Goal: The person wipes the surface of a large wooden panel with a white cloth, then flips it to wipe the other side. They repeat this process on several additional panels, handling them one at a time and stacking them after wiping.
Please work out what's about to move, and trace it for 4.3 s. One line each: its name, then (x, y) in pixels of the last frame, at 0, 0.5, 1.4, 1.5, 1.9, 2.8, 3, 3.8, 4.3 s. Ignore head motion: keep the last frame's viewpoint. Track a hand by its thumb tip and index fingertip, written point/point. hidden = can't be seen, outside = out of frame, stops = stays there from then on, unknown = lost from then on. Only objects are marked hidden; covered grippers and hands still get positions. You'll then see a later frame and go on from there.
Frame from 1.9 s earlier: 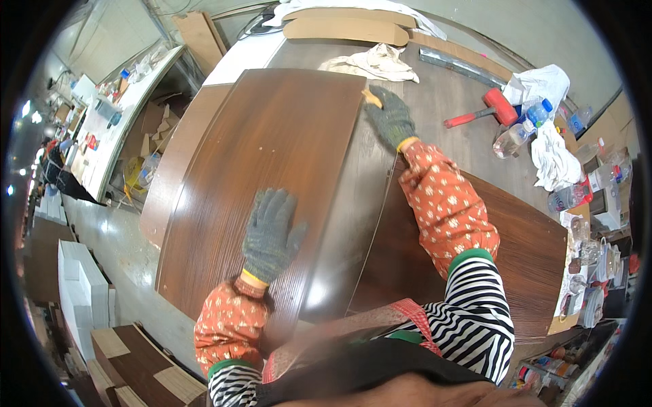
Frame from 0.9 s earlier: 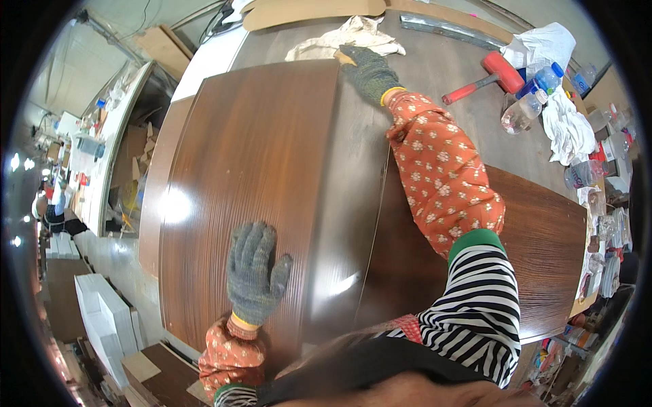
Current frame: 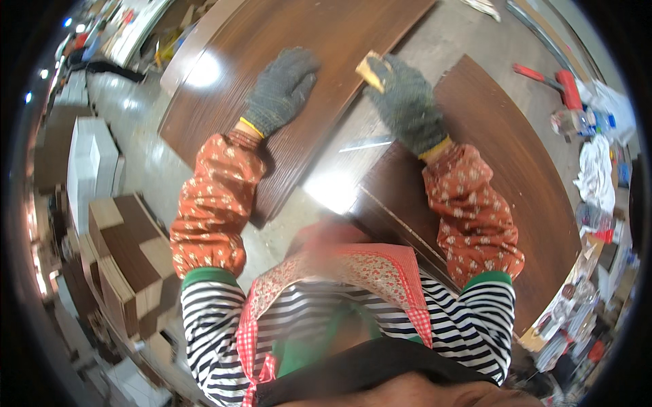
yellow and brown sanding block: (370, 71) (297, 178) (556, 299) (553, 308) (552, 283) hidden hidden hidden hidden
stained white wiping cloth: hidden hidden (582, 263) (582, 263) (582, 263) (597, 239) (541, 215) (353, 93) (390, 13)
large brown wooden panel: (290, 76) (290, 76) (290, 76) (290, 76) (290, 76) (290, 76) (290, 76) (306, 42) (303, 78)
left hand: (309, 75)/(312, 60) (253, 103)/(251, 87) (287, 60)/(289, 47) (311, 66)/(316, 52) (459, 184)/(478, 167) (489, 200)/(508, 163) (523, 212)/(546, 181) (274, 110)/(259, 88) (279, 138)/(264, 103)
right hand: (366, 97)/(368, 70) (299, 217)/(284, 195) (554, 306)/(555, 299) (555, 313)/(555, 307) (559, 292)/(549, 291) (608, 253)/(611, 242) (571, 235)/(571, 217) (356, 102)/(353, 65) (391, 9)/outside

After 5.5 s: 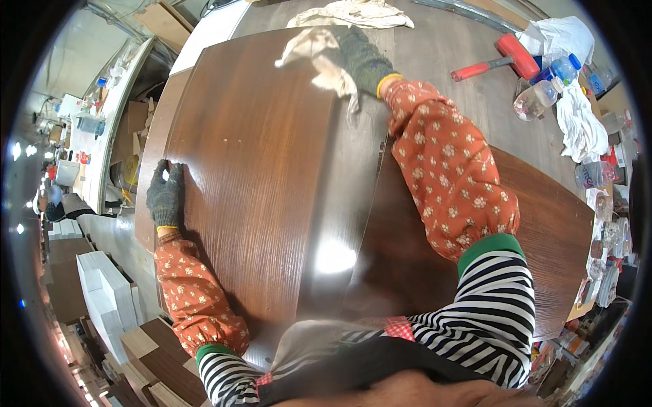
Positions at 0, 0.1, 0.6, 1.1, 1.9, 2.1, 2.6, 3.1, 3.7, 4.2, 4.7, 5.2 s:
stained white wiping cloth: (318, 59) (324, 40) (311, 94) (381, 39) (346, 219) (337, 166) (340, 179) (339, 188) (326, 338) (330, 364) (368, 364) (553, 313)
large brown wooden panel: (250, 173) (251, 172) (249, 171) (256, 166) (250, 234) (245, 261) stops
thin metal blade: (328, 280) (328, 280) (328, 280) (328, 280) (328, 280) (328, 280) (346, 266) hidden hidden (303, 363) hidden hidden
left hand: (177, 165)/(165, 162) (178, 166)/(165, 162) (179, 163)/(163, 161) (175, 166)/(163, 162) (228, 291)/(211, 271) (324, 356)/(320, 340) (340, 274)/(338, 250) (345, 321)/(340, 310) (305, 371)/(299, 363) (303, 364)/(296, 356) (358, 362)/(351, 346) (488, 347)/(510, 330)
right hand: (312, 73)/(306, 58) (316, 55)/(311, 41) (309, 94)/(299, 78) (383, 37)/(393, 27) (356, 194)/(338, 178) (350, 176)/(342, 161) (348, 170)/(338, 160) (343, 181)/(341, 173) (330, 332)/(325, 326) (336, 352)/(333, 345) (387, 370)/(379, 348) (551, 329)/(561, 316)

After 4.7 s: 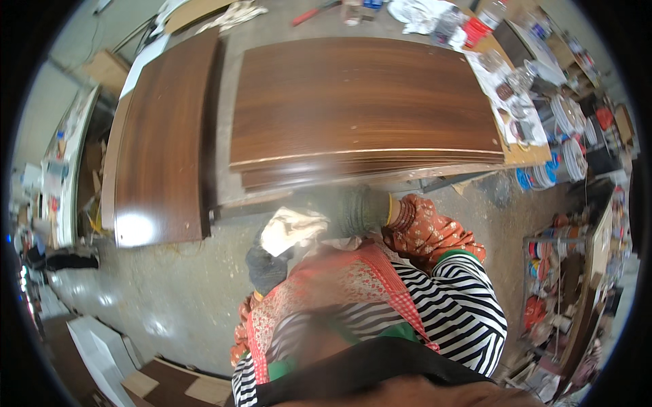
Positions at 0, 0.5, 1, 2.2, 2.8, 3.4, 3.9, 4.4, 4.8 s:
stained white wiping cloth: (290, 230) (484, 136) (479, 68) (193, 80) (206, 57) (208, 200) (200, 113) (225, 217) (240, 144)
large brown wooden panel: (166, 137) (166, 137) (166, 137) (166, 137) (166, 137) (166, 137) (166, 137) (166, 137) (156, 155)
left hand: (285, 239)/(270, 219) (404, 162)/(406, 128) (269, 189)/(258, 176) (166, 215)/(146, 210) (163, 220)/(145, 214) (174, 208)/(160, 200) (189, 222)/(174, 200) (195, 224)/(182, 197) (134, 217)/(121, 196)
right hand: (311, 228)/(288, 201) (486, 144)/(492, 135) (479, 68)/(489, 56) (192, 84)/(194, 87) (209, 59)/(212, 47) (225, 218)/(218, 182) (206, 127)/(206, 105) (233, 230)/(223, 201) (231, 163)/(252, 141)

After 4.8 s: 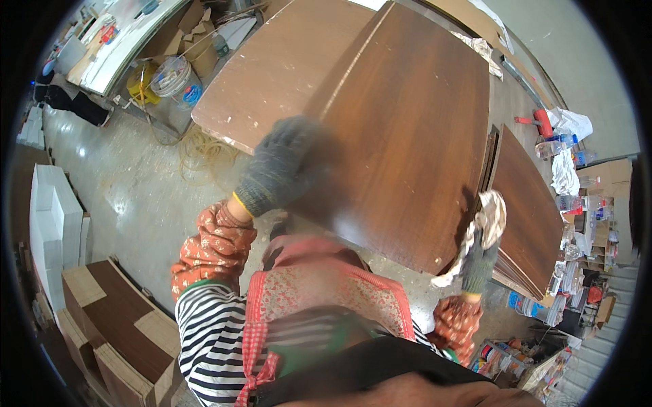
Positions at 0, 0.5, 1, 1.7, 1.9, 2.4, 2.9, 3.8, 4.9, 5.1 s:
stained white wiping cloth: (487, 219) (480, 199) (478, 170) (418, 267) (431, 312) (486, 285) (548, 280) (546, 241) (548, 220) (551, 219)
large brown wooden panel: (402, 137) (414, 120) (410, 124) (387, 122) (435, 103) stops
large brown wooden panel: (530, 209) (530, 209) (530, 209) (530, 209) (530, 209) (530, 209) (517, 227) (502, 214) stops
clear bottle with dark cap and purple label: (570, 203) (570, 203) (570, 203) (570, 203) (570, 203) (570, 203) (570, 203) (570, 203) (562, 191) (553, 167)
left hand: (325, 178)/(321, 132) (316, 190)/(302, 138) (305, 194)/(297, 144) (287, 143)/(285, 108) (383, 172)/(399, 141) (483, 175)/(479, 147) (471, 186)/(467, 159) (525, 258)/(543, 251) (540, 228)/(548, 216) (545, 228)/(550, 217)
right hand: (477, 229)/(490, 221) (472, 211)/(489, 210) (474, 181)/(489, 177) (407, 277)/(435, 262) (425, 321)/(447, 309) (478, 298)/(497, 287) (549, 277)/(550, 273) (544, 251)/(554, 234) (571, 181)/(573, 176) (566, 160)/(565, 156)

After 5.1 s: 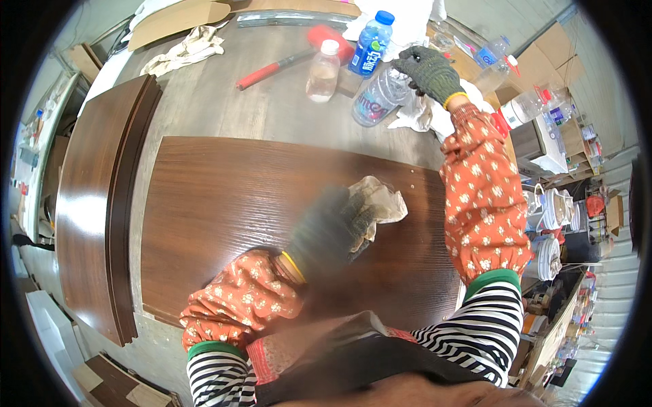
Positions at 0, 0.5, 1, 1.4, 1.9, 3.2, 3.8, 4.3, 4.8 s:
yellow and brown sanding block: hidden hidden hidden hidden hidden (478, 266) (328, 350) (305, 356) (242, 307)
stained white wiping cloth: (377, 203) (377, 202) (378, 202) (377, 204) (296, 142) (389, 281) (319, 329) (308, 362) (207, 304)
large brown wooden panel: (301, 224) (301, 224) (301, 224) (301, 224) (320, 241) (245, 278) stops
clear bottle with dark cap and purple label: (381, 96) (405, 79) (405, 79) (405, 79) (405, 79) (405, 79) (405, 79) (405, 79) hidden
small clear bottle with white cap: (323, 72) (323, 72) (351, 86) (381, 80) (388, 85) stops
left hand: (368, 228)/(372, 202) (369, 234)/(374, 210) (368, 235)/(373, 211) (363, 230)/(374, 207) (308, 158)/(308, 146) (358, 307)/(370, 294) (330, 327)/(325, 308) (323, 361)/(318, 328) (201, 325)/(189, 305)
right hand: (396, 66)/(401, 62) (364, 31)/(375, 6) (355, 59)/(356, 55) (392, 64)/(388, 41) (460, 222)/(471, 208) (460, 266)/(479, 245) (351, 328)/(343, 309) (325, 338)/(307, 314) (259, 293)/(257, 258)

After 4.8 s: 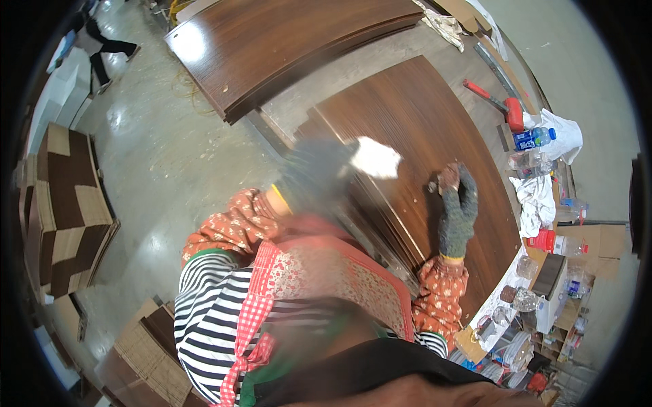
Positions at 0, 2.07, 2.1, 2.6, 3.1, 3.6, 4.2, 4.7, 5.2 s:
yellow and brown sanding block: (449, 177) (417, 182) (411, 182) (292, 170) (299, 161) (306, 163) (327, 191) (380, 244) (406, 269)
stained white wiping cloth: (374, 159) (306, 21) (319, 24) (384, 113) (386, 117) (385, 117) (386, 119) (383, 108) (419, 138)
left hand: (340, 168)/(350, 146) (277, 35)/(286, 23) (292, 41)/(303, 28) (358, 121)/(369, 121) (364, 121)/(372, 121) (362, 121)/(371, 121) (357, 121)/(368, 121) (352, 109)/(366, 109) (387, 134)/(406, 134)
right hand: (450, 182)/(456, 166) (421, 183)/(434, 174) (411, 184)/(427, 176) (286, 176)/(305, 160) (285, 168)/(300, 148) (288, 171)/(304, 150) (317, 195)/(336, 175) (361, 236)/(386, 227) (387, 262)/(405, 249)

